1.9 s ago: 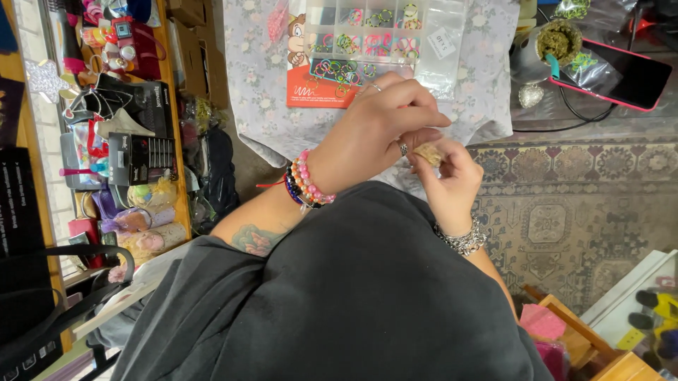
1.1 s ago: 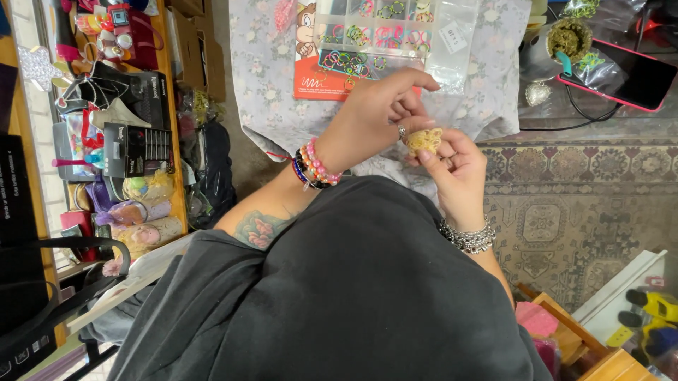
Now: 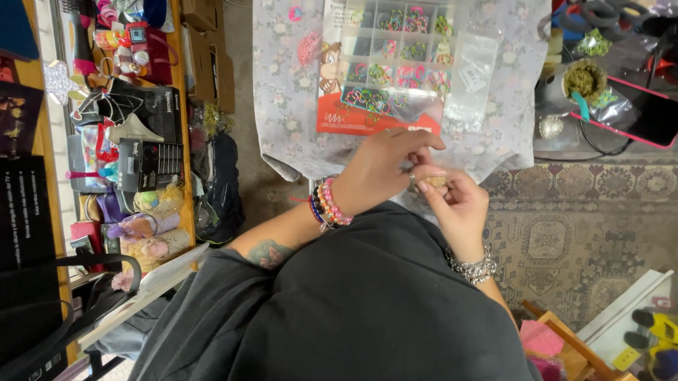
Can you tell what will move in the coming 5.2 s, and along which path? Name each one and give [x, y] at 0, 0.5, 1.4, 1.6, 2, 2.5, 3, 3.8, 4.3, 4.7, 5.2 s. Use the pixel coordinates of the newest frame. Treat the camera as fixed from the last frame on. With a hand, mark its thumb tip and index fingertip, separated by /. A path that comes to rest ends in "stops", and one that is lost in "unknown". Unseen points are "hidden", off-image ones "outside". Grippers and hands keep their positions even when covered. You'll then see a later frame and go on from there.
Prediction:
clear bag of yellow rubber bands: [434, 180] [445, 174] [443, 187] [443, 185] [440, 182] [445, 181] [446, 181] [451, 187] [458, 188] [460, 194] [466, 203]
left hand: [440, 169]/[441, 147] [366, 56]/[367, 51] [384, 28]/[402, 22] [401, 20]/[402, 31] [406, 26]/[407, 50] [408, 12]/[411, 16] [391, 37]/[396, 41] [411, 45]/[417, 58] [400, 47]/[403, 55] [400, 41]/[399, 51] [402, 43]/[402, 38]
right hand: [423, 184]/[433, 175] [437, 178]/[446, 171] [437, 188]/[445, 182] [436, 184]/[443, 182] [435, 181]/[440, 181] [439, 182]/[446, 179] [439, 182]/[449, 179] [445, 186]/[452, 185] [450, 188]/[457, 186] [450, 194]/[457, 192] [454, 198]/[463, 196]

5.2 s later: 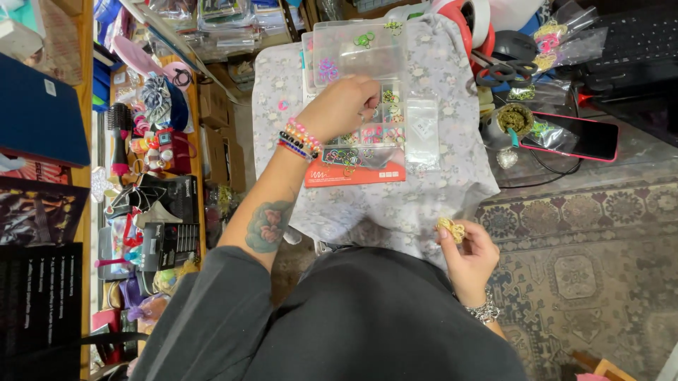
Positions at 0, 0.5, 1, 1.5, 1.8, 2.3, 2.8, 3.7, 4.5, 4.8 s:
clear bag of yellow rubber bands: [451, 229] [450, 232] [452, 233] [447, 233] [445, 224] [437, 218] [439, 220] [429, 227] [380, 245] [332, 199]
left hand: [370, 110]/[370, 107] [374, 118]/[373, 113] [376, 111]/[382, 106] [377, 112]/[380, 104] [373, 105]/[375, 101] [424, 167]/[428, 166] [442, 202]/[443, 202] [343, 187]/[333, 200] [367, 217]/[378, 208] [323, 170]/[332, 160]
right hand: [439, 226]/[447, 223] [439, 230]/[447, 226] [440, 232]/[449, 228] [437, 230]/[445, 227] [435, 226]/[442, 220] [430, 221]/[436, 215] [433, 223]/[439, 219] [419, 227]/[428, 226] [386, 259]/[393, 250] [427, 290]/[423, 279]

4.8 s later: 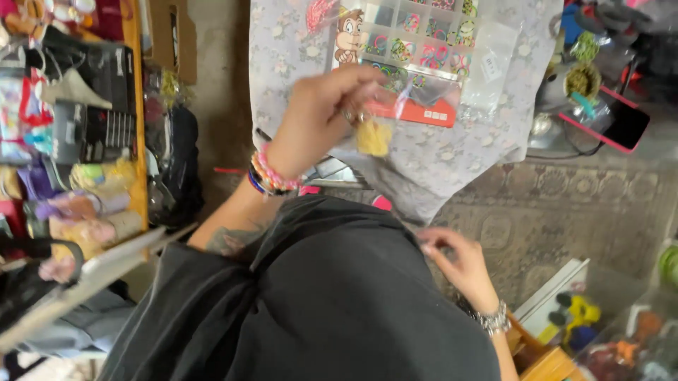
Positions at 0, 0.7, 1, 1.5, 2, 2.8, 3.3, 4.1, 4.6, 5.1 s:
clear bag of yellow rubber bands: [373, 135] [397, 153] [408, 160] [453, 198] [473, 199] [414, 149] [433, 147] [492, 183] [514, 194] [524, 193]
left hand: [372, 93]/[387, 83] [425, 99]/[439, 90] [431, 141]/[438, 143] [505, 175]/[502, 182] [510, 209]/[504, 198] [429, 122]/[428, 108] [441, 120]/[446, 104] [509, 193]/[510, 172] [544, 218]/[535, 179] [540, 213]/[531, 217]
right hand: [424, 248]/[422, 236] [548, 256]/[540, 256] [525, 252]/[520, 257] [520, 220]/[518, 222] [486, 195]/[485, 187] [436, 134]/[438, 135] [460, 130]/[453, 132] [518, 177]/[514, 178] [544, 189]/[555, 185] [553, 179]/[565, 178]

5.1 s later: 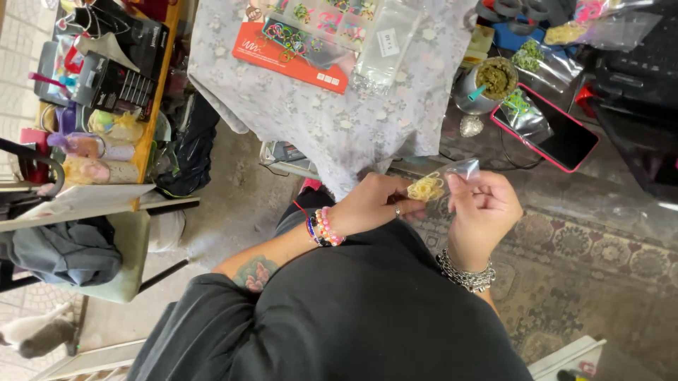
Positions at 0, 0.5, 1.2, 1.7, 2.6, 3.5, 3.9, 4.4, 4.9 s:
clear bag of yellow rubber bands: [427, 187] [523, 133] [530, 69] [526, 75] stops
clear bag of green rubber bands: [518, 106] [518, 106] [528, 112] [535, 116] [469, 163] [302, 131] [305, 142] [298, 150] [287, 147]
left hand: [426, 204]/[420, 209] [376, 201]/[385, 193] [325, 195]/[325, 196] [289, 158]/[291, 155] [279, 155]/[288, 137] [293, 138]/[299, 133] [287, 149]/[296, 139] [291, 168]/[313, 171] [293, 142]/[325, 160]
right hand: [451, 174]/[464, 176] [548, 129]/[557, 135] [562, 73]/[592, 50] [525, 127]/[545, 121] [485, 174]/[482, 186] [332, 154]/[330, 138] [342, 169]/[345, 158] [308, 140]/[314, 137] [314, 142]/[313, 136]

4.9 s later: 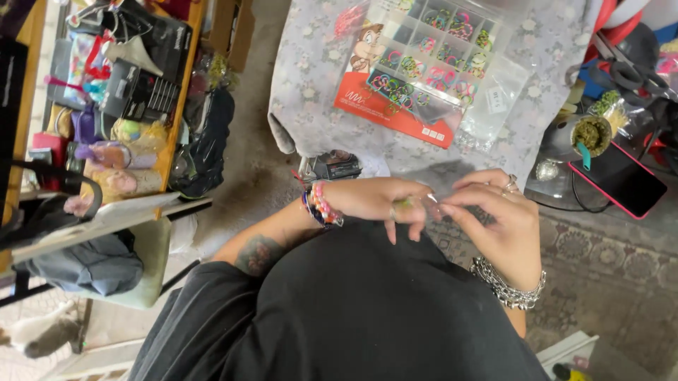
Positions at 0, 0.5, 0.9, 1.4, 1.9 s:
clear bag of green rubber bands: [408, 203] [395, 199] [366, 182] [356, 177] [354, 177]
left hand: [423, 204]/[440, 214] [405, 177]/[421, 208] [366, 166]/[382, 189] [358, 157]/[381, 174] [353, 159]/[375, 183]
right hand: [446, 205]/[447, 200] [435, 188]/[429, 186] [417, 142]/[414, 145] [398, 97]/[401, 96] [419, 135]/[422, 137]

